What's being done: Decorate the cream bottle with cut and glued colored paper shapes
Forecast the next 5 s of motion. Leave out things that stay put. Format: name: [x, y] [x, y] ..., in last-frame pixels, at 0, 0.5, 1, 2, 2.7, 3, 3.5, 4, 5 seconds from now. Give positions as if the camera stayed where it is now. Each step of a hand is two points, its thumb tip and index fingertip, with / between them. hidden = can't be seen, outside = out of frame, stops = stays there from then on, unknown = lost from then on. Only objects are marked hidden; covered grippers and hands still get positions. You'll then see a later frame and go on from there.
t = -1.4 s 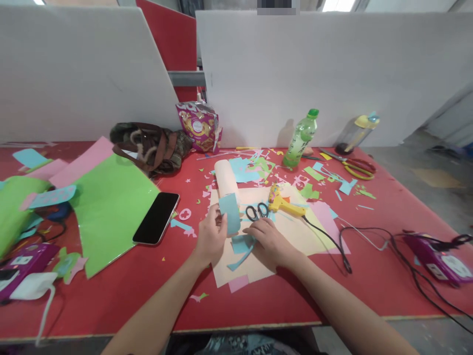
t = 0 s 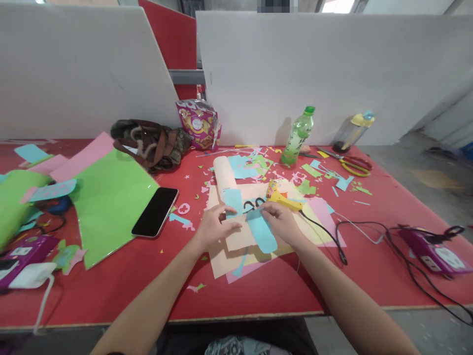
light blue rounded paper cutout: [234, 202] [232, 201] [234, 212] [246, 225] [242, 221] [241, 217] [242, 235] [243, 223] [249, 213]
light blue rounded paper cutout: [262, 231] [264, 207] [263, 212] [248, 221] [255, 216] [263, 222] [248, 245] [246, 225] [249, 213]
left hand: [238, 220]/[236, 213] [228, 213]/[234, 210] [230, 214]/[235, 208] [245, 223]/[246, 225] [243, 221]/[246, 227] [244, 224]/[247, 231] [250, 235]/[251, 241] [249, 226]/[250, 225] [233, 215]/[228, 209]
right hand: [262, 211]/[258, 212] [276, 199]/[277, 202] [271, 202]/[274, 202] [257, 214]/[258, 213] [267, 206]/[269, 203] [272, 211]/[275, 217] [257, 228]/[259, 239] [257, 215]/[261, 202] [266, 207]/[267, 209]

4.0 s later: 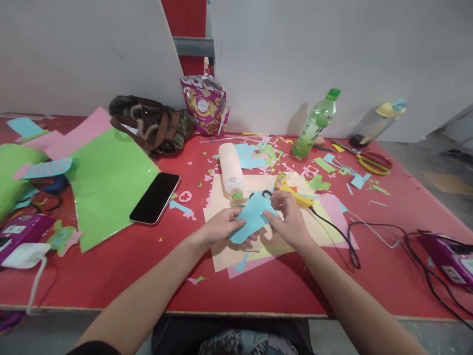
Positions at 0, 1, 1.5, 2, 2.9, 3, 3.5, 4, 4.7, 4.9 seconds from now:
light blue rounded paper cutout: [250, 217] [256, 207] [257, 205] [258, 209] [251, 231] stops
light blue rounded paper cutout: [252, 219] [256, 207] [257, 205] [258, 209] [251, 231] stops
left hand: [257, 220]/[257, 219] [239, 207]/[233, 201] [238, 203]/[233, 201] [241, 211]/[236, 208] [265, 223]/[262, 234] stops
right hand: [265, 210]/[271, 195] [276, 201]/[277, 204] [276, 200]/[277, 206] [276, 201]/[276, 206] [266, 212]/[262, 211] [265, 213]/[262, 212] [265, 214]/[262, 213] [266, 214]/[263, 215] stops

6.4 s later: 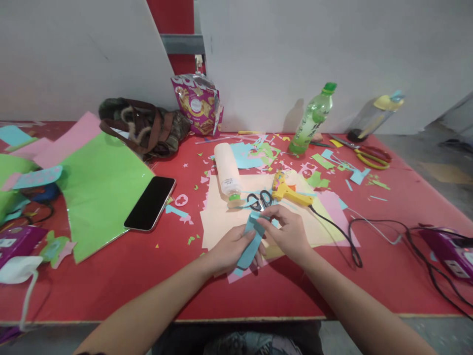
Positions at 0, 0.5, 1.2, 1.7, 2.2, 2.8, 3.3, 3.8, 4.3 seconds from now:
light blue rounded paper cutout: [251, 244] [251, 242] [253, 243] [252, 255] [249, 249] [253, 250] [254, 243] [251, 236] [255, 225]
light blue rounded paper cutout: [251, 244] [251, 242] [253, 243] [252, 255] [249, 249] [253, 250] [254, 243] [251, 236] [255, 225]
left hand: [261, 228]/[262, 240] [261, 229]/[262, 241] [263, 231]/[264, 241] [255, 224]/[254, 234] [249, 220]/[250, 231] [250, 221]/[253, 230] [257, 226]/[257, 229] [257, 224]/[257, 226] [265, 232]/[259, 234]
right hand: [258, 218]/[260, 215] [258, 218]/[256, 215] [258, 218]/[261, 223] [253, 225]/[256, 231] [257, 222]/[258, 228] [258, 218]/[267, 234] [265, 211]/[268, 225] [264, 213]/[263, 223] [270, 208]/[268, 212]

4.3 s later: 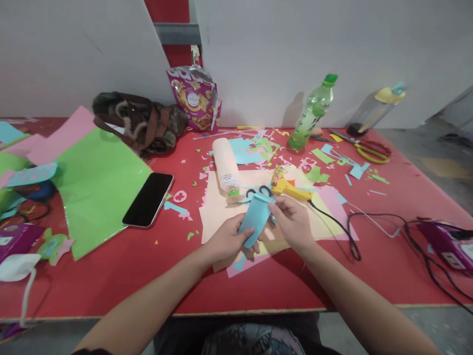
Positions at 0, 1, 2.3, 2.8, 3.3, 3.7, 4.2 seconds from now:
light blue rounded paper cutout: [254, 220] [261, 204] [252, 222] [251, 223] [250, 229] [248, 247] [251, 232]
light blue rounded paper cutout: [254, 220] [261, 204] [252, 222] [251, 223] [250, 229] [248, 247] [251, 232]
left hand: [265, 227]/[259, 229] [249, 215]/[246, 211] [257, 218]/[258, 231] [258, 220]/[254, 227] [252, 213]/[260, 234] [256, 224]/[265, 238] [256, 219]/[255, 227]
right hand: [270, 202]/[268, 207] [280, 194]/[280, 192] [263, 207]/[262, 204] [263, 206]/[260, 206] [267, 207]/[263, 208] [269, 214]/[266, 218] [272, 206]/[263, 199]

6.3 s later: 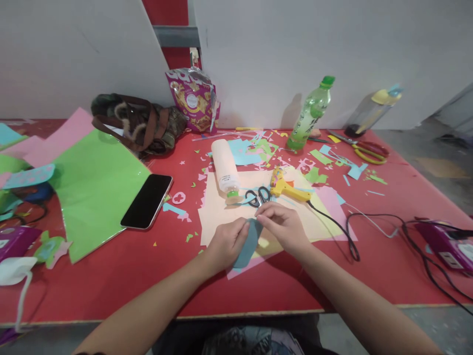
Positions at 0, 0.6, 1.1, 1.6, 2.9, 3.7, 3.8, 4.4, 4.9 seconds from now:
left hand: [248, 224]/[245, 238] [246, 223]/[250, 232] [246, 223]/[249, 233] [250, 223]/[250, 220] [248, 219]/[247, 223] [246, 217]/[248, 225] [246, 217]/[249, 224] [250, 222]/[250, 229] [249, 223]/[249, 230]
right hand: [257, 216]/[260, 226] [255, 221]/[253, 219] [254, 221]/[252, 220] [254, 220]/[251, 223] [256, 217]/[256, 225] [258, 217]/[256, 225] [258, 216]/[256, 224] [257, 217]/[253, 227] [256, 221]/[252, 227]

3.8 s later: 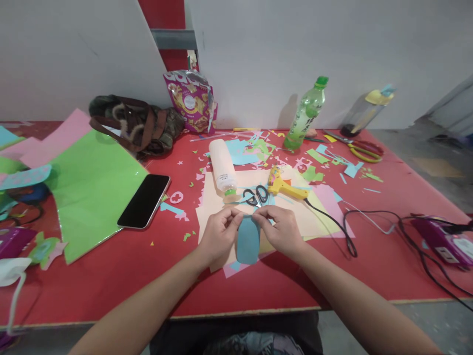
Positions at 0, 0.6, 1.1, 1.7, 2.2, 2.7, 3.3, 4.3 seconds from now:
light blue rounded paper cutout: [248, 241] [248, 247] [244, 251] [246, 248] [244, 246] [246, 248] [242, 250] [239, 233]
light blue rounded paper cutout: [248, 241] [248, 247] [244, 251] [246, 248] [244, 246] [246, 248] [242, 250] [239, 233]
left hand: [244, 214]/[247, 221] [248, 219]/[248, 226] [247, 220]/[247, 228] [245, 219]/[247, 225] [246, 217]/[248, 220] [243, 216]/[246, 225] [244, 218]/[247, 228] [246, 216]/[241, 213]
right hand: [256, 213]/[254, 221] [254, 214]/[251, 224] [253, 218]/[250, 224] [252, 216]/[250, 222] [253, 215]/[251, 223] [255, 216]/[254, 227] [250, 219]/[253, 229] [256, 210]/[251, 203]

